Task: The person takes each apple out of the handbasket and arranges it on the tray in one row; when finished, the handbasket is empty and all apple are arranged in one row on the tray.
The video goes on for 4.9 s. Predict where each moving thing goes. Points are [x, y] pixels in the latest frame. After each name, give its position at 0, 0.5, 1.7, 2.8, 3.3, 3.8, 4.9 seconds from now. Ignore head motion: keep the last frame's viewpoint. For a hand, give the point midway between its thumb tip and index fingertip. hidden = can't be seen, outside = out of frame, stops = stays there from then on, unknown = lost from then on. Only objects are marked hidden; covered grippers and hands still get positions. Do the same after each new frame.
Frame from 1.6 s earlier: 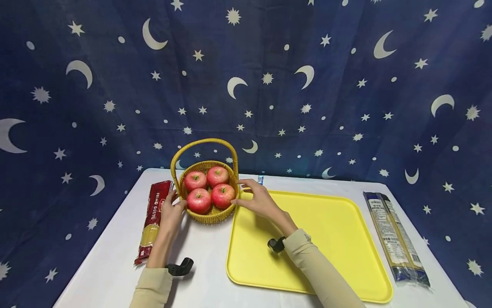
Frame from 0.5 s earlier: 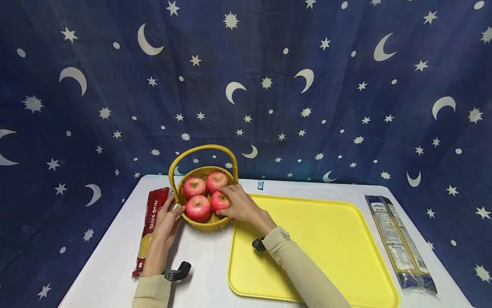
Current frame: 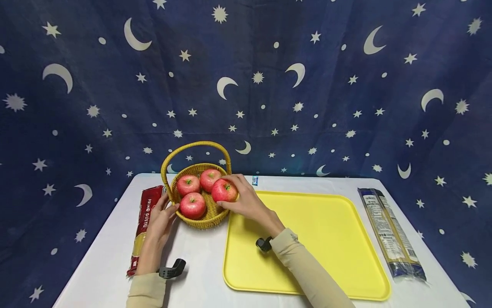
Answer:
red apple: [224, 192] [244, 194] [251, 202] stops
red apple: [193, 205] [193, 205] [193, 205] [193, 205] [192, 205] [192, 205] [220, 202]
right hand: [220, 192] [239, 194] [248, 200] [202, 197] [193, 203] [191, 204] [219, 202]

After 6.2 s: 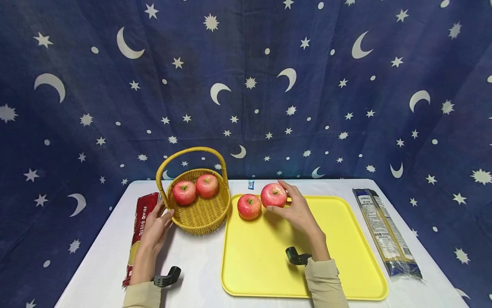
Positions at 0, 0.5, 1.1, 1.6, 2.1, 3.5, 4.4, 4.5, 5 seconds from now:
red apple: [274, 197] [276, 204] stops
red apple: [207, 186] [207, 186] [207, 186] [207, 186] [207, 186] [204, 186] [201, 202] [202, 201] [210, 199]
right hand: [275, 195] [277, 203] [278, 206] [283, 198] [268, 187] [201, 186] [199, 203] [198, 202] [207, 199]

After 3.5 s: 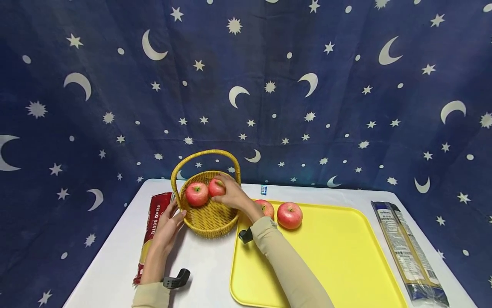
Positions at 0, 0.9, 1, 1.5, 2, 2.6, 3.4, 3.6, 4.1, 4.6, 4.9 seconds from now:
red apple: [218, 188] [214, 204] [215, 204] [223, 203] [253, 202] [291, 207] [320, 216] stops
right hand: [214, 189] [212, 205] [211, 204] [220, 202] [250, 202] [289, 208] [320, 216] [319, 216] [320, 217] [302, 203] [274, 199]

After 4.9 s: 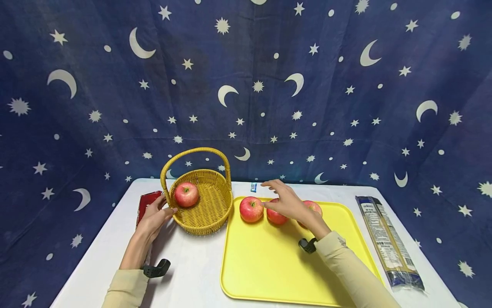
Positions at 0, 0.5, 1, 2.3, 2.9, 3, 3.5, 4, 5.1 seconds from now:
red apple: [187, 194] [187, 194] [187, 194] [193, 208] [214, 201] [220, 199] [250, 196] [284, 201] [337, 213]
right hand: [263, 196] [221, 194] [198, 191] [190, 210] [212, 201] [217, 200] [247, 197] [283, 200] [338, 212]

